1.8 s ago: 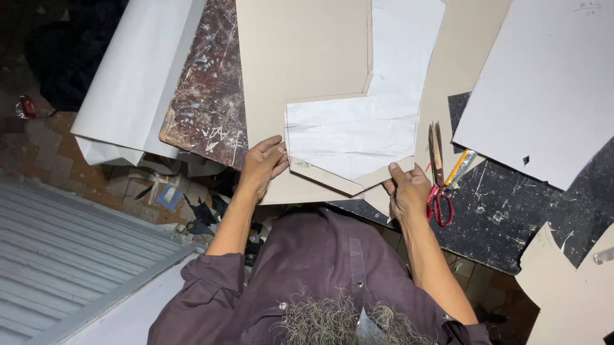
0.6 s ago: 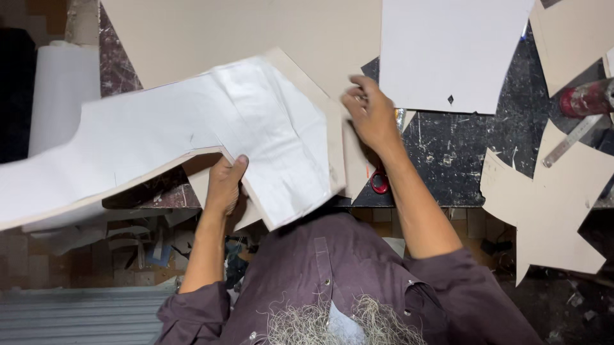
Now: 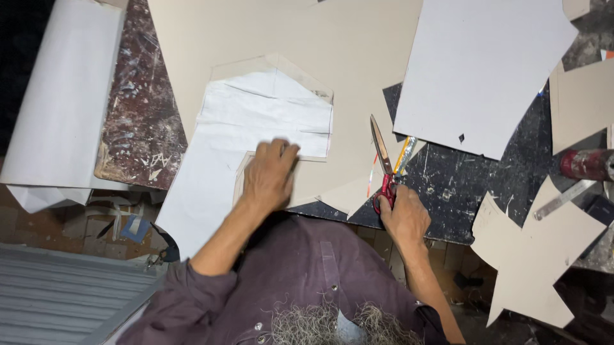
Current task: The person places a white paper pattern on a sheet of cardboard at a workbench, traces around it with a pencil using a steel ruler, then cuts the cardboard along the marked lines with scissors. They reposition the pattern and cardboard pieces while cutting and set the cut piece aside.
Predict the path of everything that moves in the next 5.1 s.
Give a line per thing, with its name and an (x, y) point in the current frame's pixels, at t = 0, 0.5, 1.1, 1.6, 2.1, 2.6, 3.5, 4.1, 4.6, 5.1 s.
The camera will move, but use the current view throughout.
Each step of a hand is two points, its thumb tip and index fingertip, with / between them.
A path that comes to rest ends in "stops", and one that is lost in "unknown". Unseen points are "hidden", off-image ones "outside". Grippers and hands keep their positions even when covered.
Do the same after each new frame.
white paper pattern on cardboard backing: (235, 134) (235, 130) (240, 131) (240, 131) (239, 132) (243, 134) outside (286, 77) (287, 82) (298, 102)
red-handled scissors: (387, 174) (372, 174) (327, 166) (324, 166) (323, 166) (328, 167) (355, 174) (399, 198) (443, 190) (444, 193)
left hand: (289, 174)/(293, 154) (289, 146)/(318, 120) (290, 141)/(325, 122) (289, 142)/(325, 124) (290, 143)/(325, 125) (293, 145)/(326, 127) (200, 55)/(233, 24) (223, 116)/(246, 89) (304, 167)/(296, 132) (269, 184)/(282, 162)
right hand: (381, 199)/(398, 193) (371, 203)/(367, 206) (323, 183)/(326, 201) (321, 178)/(323, 198) (319, 175)/(321, 196) (326, 172)/(325, 192) (343, 177)/(341, 194) (384, 217)/(383, 223) (418, 205)/(434, 199) (390, 155)/(413, 140)

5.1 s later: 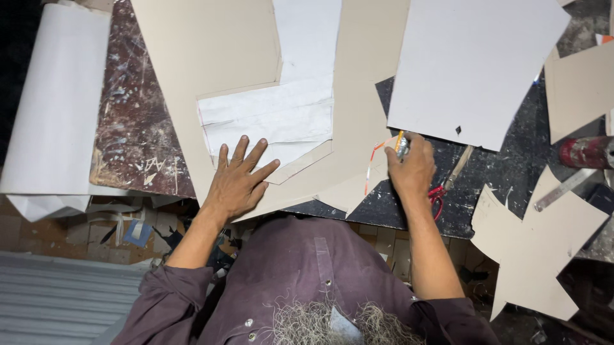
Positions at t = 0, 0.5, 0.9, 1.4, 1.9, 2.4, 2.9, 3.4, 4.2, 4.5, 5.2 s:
craft knife and yellow pencil bundle: (401, 147) (396, 157) (328, 168) (316, 169) (409, 164) (498, 172) (509, 170) (574, 193) (558, 208) (537, 226) (314, 131)
steel ruler: (564, 190) (564, 190) (564, 190) (564, 190) (564, 190) (564, 190) (564, 190) (564, 190) (530, 199) (548, 197) (250, 139)
left hand: (266, 186)/(278, 163) (271, 179)/(277, 153) (269, 175)/(284, 146) (270, 181)/(276, 156) (273, 185)/(292, 159) (289, 180)/(297, 151) (288, 179)/(303, 148) (290, 188)/(295, 154) (273, 199)/(275, 177) (263, 191)/(262, 170) (235, 181)/(226, 148)
right hand: (388, 151)/(410, 134) (401, 174)/(403, 157) (333, 179)/(329, 146) (324, 182)/(322, 144) (405, 174)/(413, 158) (487, 183)/(511, 166) (496, 183)/(517, 161) (542, 195)/(554, 200) (538, 182)/(547, 193) (537, 205)/(532, 211) (326, 137)/(310, 130)

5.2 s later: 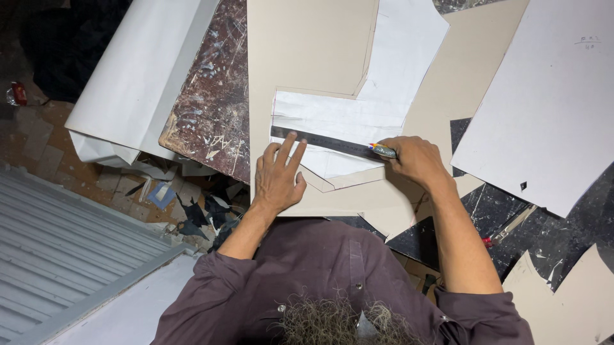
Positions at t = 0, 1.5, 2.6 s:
craft knife and yellow pencil bundle: (385, 150) (407, 153) (362, 151)
left hand: (298, 177)/(301, 145) (298, 176)/(297, 136) (314, 134)/(327, 139)
right hand: (396, 159)/(381, 148) (396, 152)/(404, 150) (365, 163)/(365, 142)

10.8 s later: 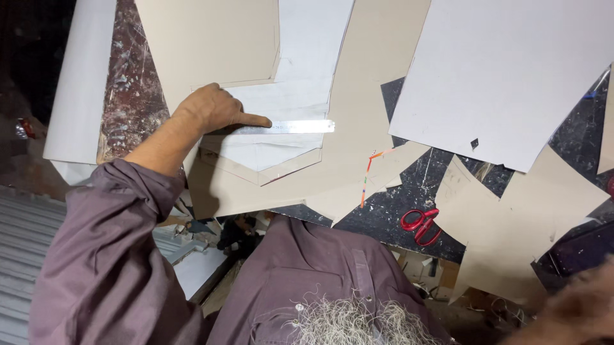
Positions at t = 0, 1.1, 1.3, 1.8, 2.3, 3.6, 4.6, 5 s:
craft knife and yellow pencil bundle: hidden (328, 133) (329, 147) (336, 147) (336, 145) (334, 147) (208, 157) (211, 155)
steel ruler: (273, 127) (252, 136) (251, 148) (253, 147) (254, 147) (259, 146) (290, 146) (295, 147)
left hand: (229, 115)/(271, 121) (190, 146)/(189, 130) (190, 156)/(186, 140) (191, 157)/(192, 149) (192, 156)/(193, 149) (209, 143)/(257, 145) (248, 145)/(244, 135) (255, 146)/(244, 135)
right hand: (575, 243)/(585, 242) (323, 143)/(328, 128) (322, 156)/(329, 141) (330, 156)/(335, 146) (328, 154)/(334, 146) (327, 152)/(335, 150) (222, 160)/(210, 156) (221, 160)/(213, 154)

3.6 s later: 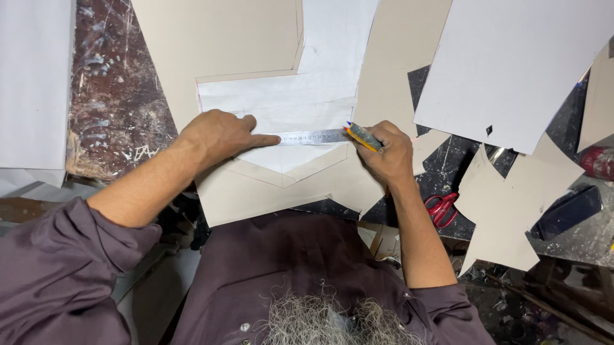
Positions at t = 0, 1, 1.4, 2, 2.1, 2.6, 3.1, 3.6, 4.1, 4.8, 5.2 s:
craft knife and yellow pencil bundle: (364, 137) (236, 151) (242, 149) (238, 153) (254, 153) (319, 149) (351, 145) (335, 145) (292, 153) (342, 146) (435, 123)
steel ruler: (283, 138) (311, 136) (318, 137) (311, 138) (313, 137) (294, 138) (292, 139) (290, 138) (291, 139) (292, 139) (286, 128)
left hand: (225, 137)/(280, 138) (264, 137)/(254, 126) (273, 138)/(254, 125) (277, 144)/(256, 129) (278, 146)/(259, 129) (282, 148)/(261, 131) (257, 139)/(287, 140) (252, 136)/(288, 137) (280, 147)/(266, 135) (269, 141)/(280, 138) (256, 148)/(284, 129)
right hand: (356, 142)/(363, 140) (247, 156)/(232, 153) (246, 157)/(238, 150) (252, 160)/(238, 153) (260, 159)/(247, 152) (329, 162)/(308, 147) (359, 151)/(346, 142) (361, 154)/(345, 144) (297, 161)/(293, 150) (361, 153)/(343, 143) (430, 153)/(456, 122)

